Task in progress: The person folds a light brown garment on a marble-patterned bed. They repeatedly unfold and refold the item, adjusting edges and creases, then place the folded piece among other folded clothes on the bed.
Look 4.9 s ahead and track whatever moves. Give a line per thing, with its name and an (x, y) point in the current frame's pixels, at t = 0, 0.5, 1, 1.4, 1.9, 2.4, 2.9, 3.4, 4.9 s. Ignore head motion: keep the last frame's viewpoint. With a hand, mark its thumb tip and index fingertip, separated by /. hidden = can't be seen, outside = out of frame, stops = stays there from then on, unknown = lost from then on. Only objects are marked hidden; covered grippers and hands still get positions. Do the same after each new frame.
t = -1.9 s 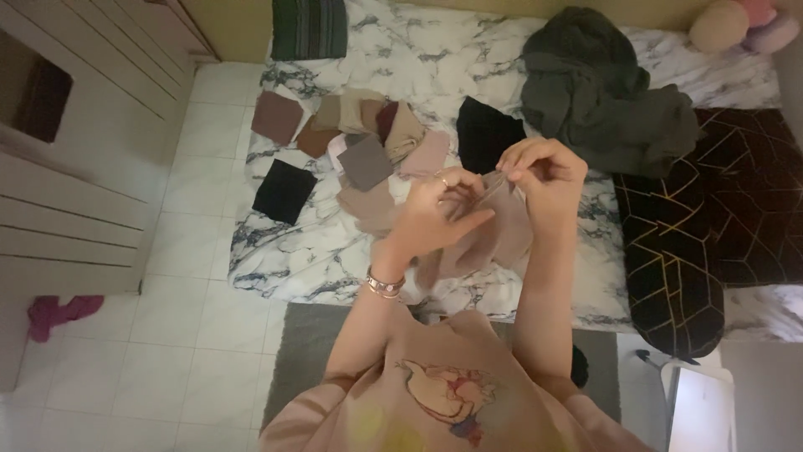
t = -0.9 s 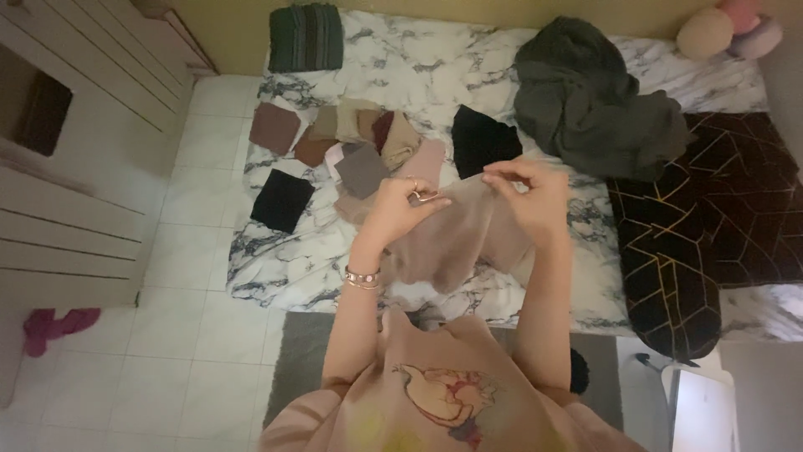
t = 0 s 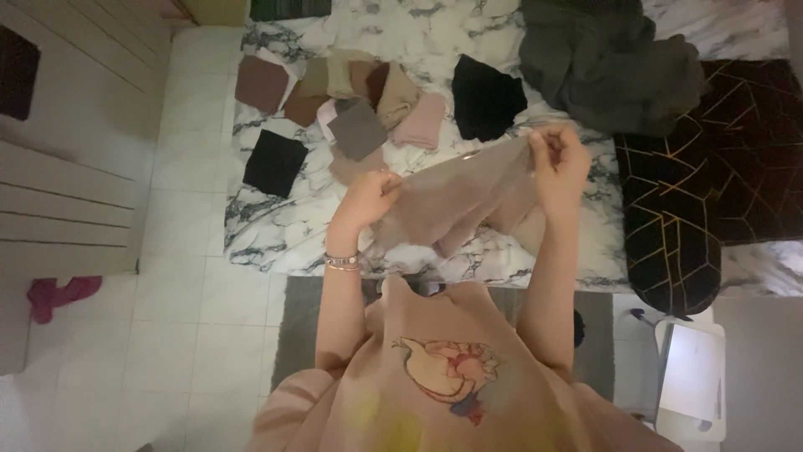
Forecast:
light brown cloth: (452, 198) (444, 187) (453, 145) (487, 159) (469, 155) (523, 182) (511, 144) (508, 140) (446, 210)
left hand: (401, 189)/(398, 186) (384, 159)/(383, 152) (366, 96)/(375, 80) (353, 92)/(366, 66) (414, 101)/(377, 72) (390, 126)/(348, 120) (336, 126)/(297, 84) (397, 118)/(373, 85) (401, 208)/(376, 193)
right hand: (535, 135)/(537, 136) (543, 135)/(544, 139) (670, 129)/(668, 123) (714, 199)/(721, 168) (680, 108)/(673, 106) (630, 166)/(631, 157) (699, 134)/(702, 114) (790, 160)/(786, 137) (531, 181)/(537, 180)

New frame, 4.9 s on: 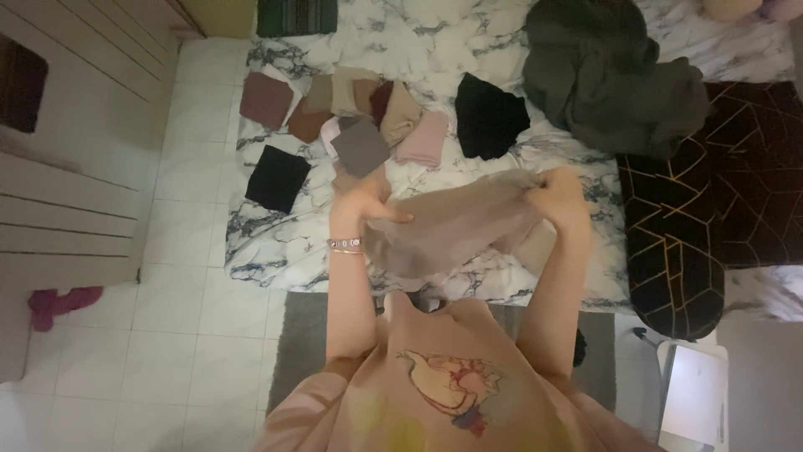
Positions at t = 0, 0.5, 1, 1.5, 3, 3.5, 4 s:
light brown cloth: (449, 223) (439, 201) (441, 212) (446, 170) (443, 287) (479, 170) (509, 148)
left hand: (406, 220)/(381, 205) (387, 155)/(388, 149) (396, 219)/(378, 200) (400, 122)/(398, 111) (390, 307)/(382, 290) (407, 144)/(383, 167) (414, 130)/(411, 135)
right hand: (533, 196)/(540, 196) (537, 171)/(528, 176) (515, 199)/(520, 199) (543, 113)/(556, 101) (569, 294)/(564, 294) (585, 160)/(573, 149) (642, 154)/(634, 149)

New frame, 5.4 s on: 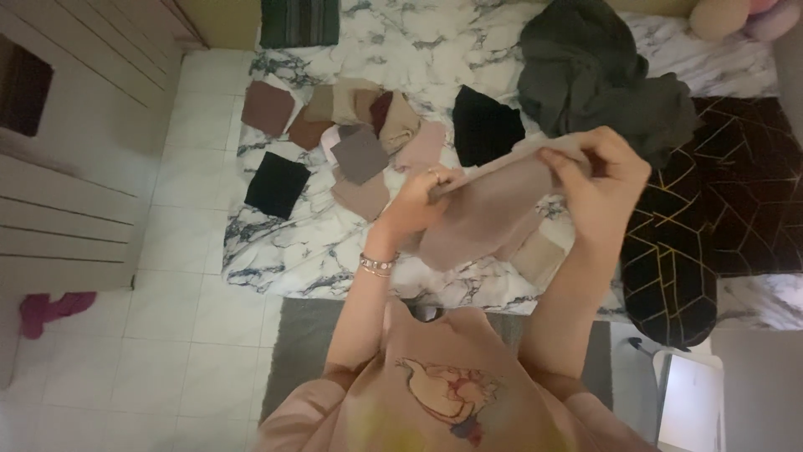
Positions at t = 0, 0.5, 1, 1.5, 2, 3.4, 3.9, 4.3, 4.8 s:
light brown cloth: (489, 203) (547, 206) (558, 202) (425, 237) (485, 194) (482, 186) (482, 172) (475, 205) (489, 218)
left hand: (447, 197)/(461, 178) (412, 188)/(415, 172) (381, 173)/(377, 158) (444, 167)/(422, 149) (423, 203)/(411, 184) (410, 197)/(392, 180) (357, 185)/(344, 171) (429, 210)/(415, 166) (478, 195)/(470, 170)
right hand: (549, 156)/(558, 152) (723, 169)/(733, 168) unknown

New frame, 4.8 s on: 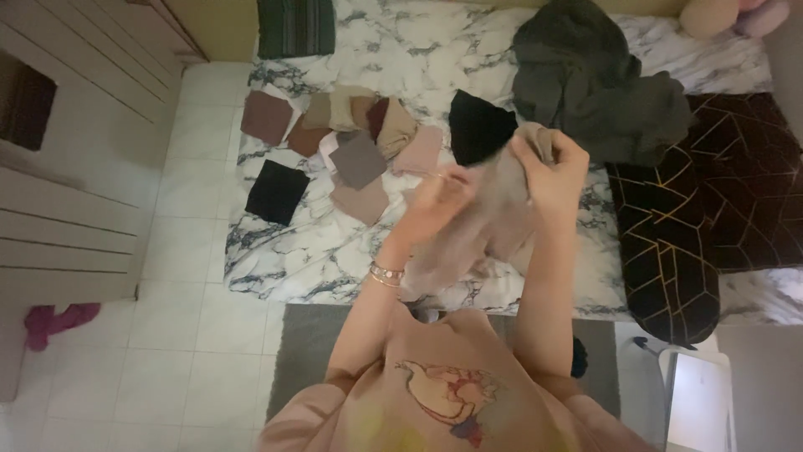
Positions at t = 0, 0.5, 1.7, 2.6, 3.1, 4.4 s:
light brown cloth: (483, 220) (467, 199) (463, 235) (468, 214) (469, 237) (479, 217)
left hand: (472, 197)/(464, 173) (435, 171)/(450, 164) (471, 198)/(463, 165) (420, 179)/(421, 160) (477, 210)/(474, 166) (405, 195)/(392, 200)
right hand: (517, 142)/(533, 157) (510, 157)/(518, 133) (484, 176)/(475, 176) (533, 167)/(531, 163) (504, 181)/(500, 174) (609, 159)/(607, 152)

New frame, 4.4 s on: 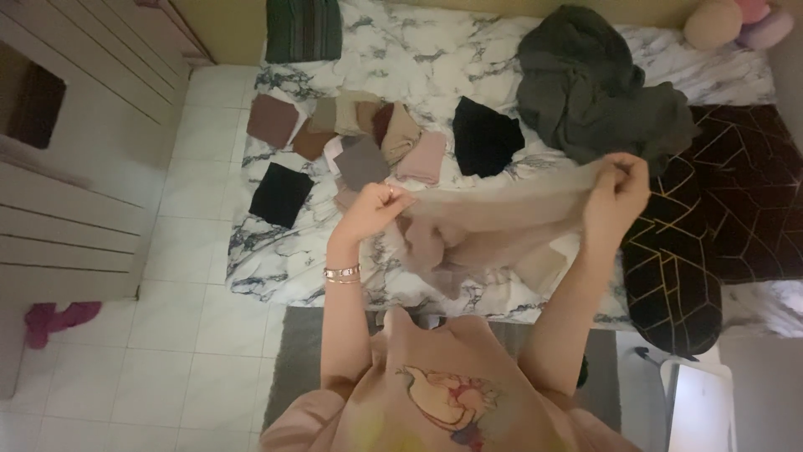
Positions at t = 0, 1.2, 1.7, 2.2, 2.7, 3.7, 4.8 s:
light brown cloth: (483, 223) (479, 190) (460, 215) (466, 235) (452, 218) (447, 225) (421, 206)
left hand: (409, 200)/(396, 205) (320, 157)/(305, 131) (363, 174)/(368, 170) (481, 207)/(478, 190) (461, 171)/(454, 160) (430, 175)/(424, 142) (406, 166)/(396, 138)
right hand: (614, 168)/(612, 160) (736, 159)/(704, 162) (581, 165)/(570, 171) (494, 180)/(490, 179) (475, 225)/(469, 203) (497, 186)/(499, 182) (493, 200)/(485, 188)

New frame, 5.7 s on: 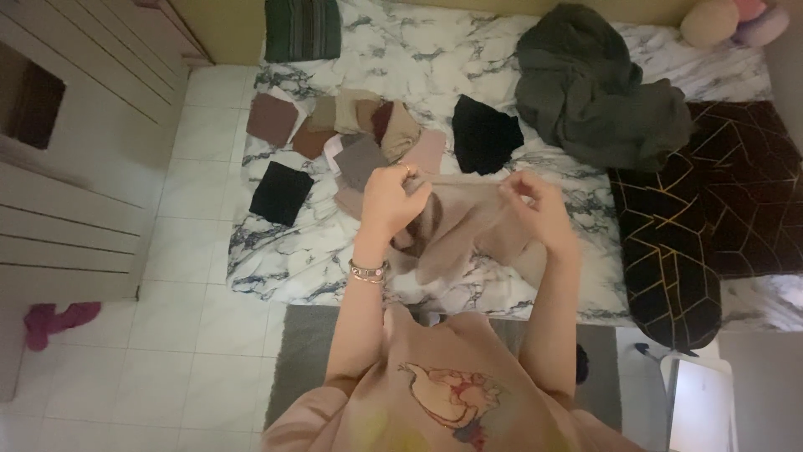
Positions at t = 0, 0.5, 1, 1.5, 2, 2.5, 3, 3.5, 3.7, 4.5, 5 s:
light brown cloth: (449, 229) (458, 229) (452, 223) (440, 210) (451, 230) (450, 232) (452, 232) (454, 244) (456, 244) (467, 240) (467, 237)
left hand: (432, 183)/(421, 172) (438, 192)/(439, 183) (411, 170)/(407, 160) (388, 165)/(381, 157) (401, 199)/(395, 179) (439, 179)/(437, 178) (453, 197)/(458, 187) (469, 191)/(477, 179) (471, 192)/(481, 177) (480, 196)/(482, 173) (477, 190)/(476, 180)
right hand: (501, 195)/(505, 189) (507, 196)/(512, 185) (519, 214)/(521, 204) (537, 211)/(538, 202) (523, 196)/(520, 191) (493, 212)/(482, 180) (488, 209)/(482, 190) (482, 192)/(486, 184) (484, 190)/(489, 183) (485, 182)/(491, 175) (484, 208)/(490, 195)

